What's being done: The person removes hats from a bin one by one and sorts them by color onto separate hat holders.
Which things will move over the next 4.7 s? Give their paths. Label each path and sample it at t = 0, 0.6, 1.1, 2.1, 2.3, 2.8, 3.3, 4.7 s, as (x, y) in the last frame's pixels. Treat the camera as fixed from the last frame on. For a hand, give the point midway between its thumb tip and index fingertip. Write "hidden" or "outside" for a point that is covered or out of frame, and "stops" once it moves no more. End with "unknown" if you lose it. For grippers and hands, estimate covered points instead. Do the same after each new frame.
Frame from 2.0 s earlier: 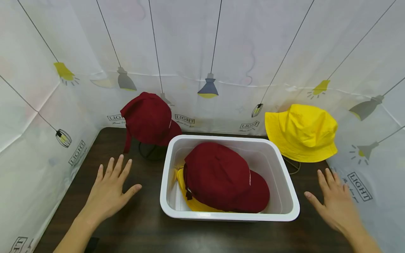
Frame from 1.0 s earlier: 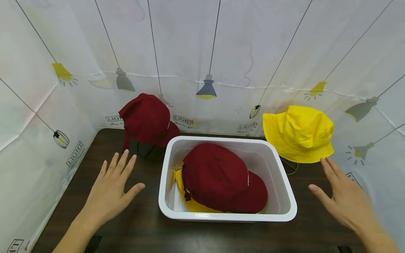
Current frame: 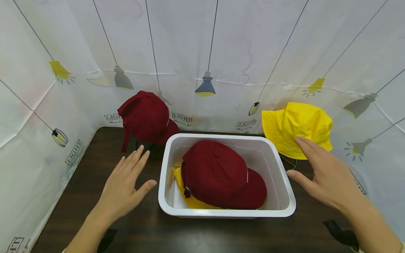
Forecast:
left hand: (159, 165) (167, 167) (171, 168) (176, 169) stops
right hand: (293, 155) (277, 152) (262, 149) (239, 146) (235, 146) (229, 149) (224, 155) (222, 164)

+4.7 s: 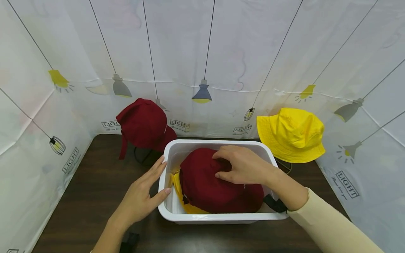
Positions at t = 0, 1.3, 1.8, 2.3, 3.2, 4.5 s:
dark red baseball cap: (215, 181) (214, 174) (213, 165) (209, 154) (201, 137) (176, 106)
right hand: (219, 167) (226, 155) (228, 149) (229, 140) (222, 120) (190, 80)

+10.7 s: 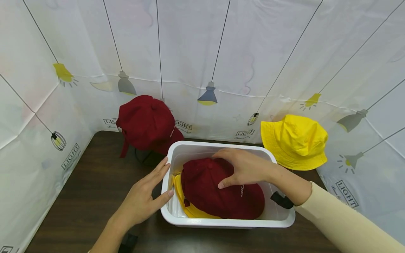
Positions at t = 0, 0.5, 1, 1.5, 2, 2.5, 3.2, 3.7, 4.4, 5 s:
dark red baseball cap: (216, 189) (216, 189) (217, 189) (218, 190) (218, 188) (218, 186) (217, 183) (217, 179) (217, 169) (216, 160)
right hand: (220, 171) (220, 172) (220, 171) (222, 172) (224, 172) (225, 168) (226, 165) (230, 160) (235, 150) (237, 140)

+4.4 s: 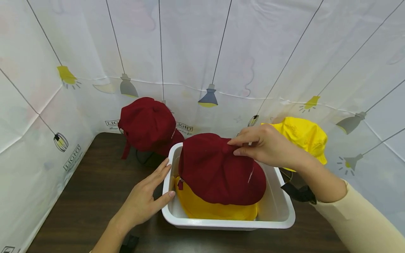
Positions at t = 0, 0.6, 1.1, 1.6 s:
dark red baseball cap: (218, 169) (217, 160) (213, 151) (206, 138)
right hand: (236, 150) (238, 140) (236, 130) (229, 116)

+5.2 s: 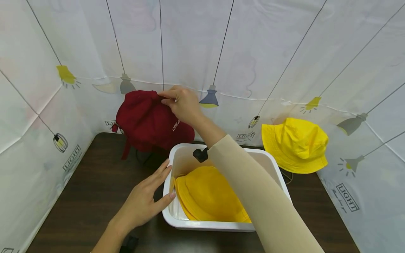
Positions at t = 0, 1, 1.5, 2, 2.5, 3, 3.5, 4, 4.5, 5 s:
right hand: (167, 97) (168, 104) (169, 106) (177, 102) (187, 98) (207, 105) (217, 118) (222, 134) (223, 149) (223, 162)

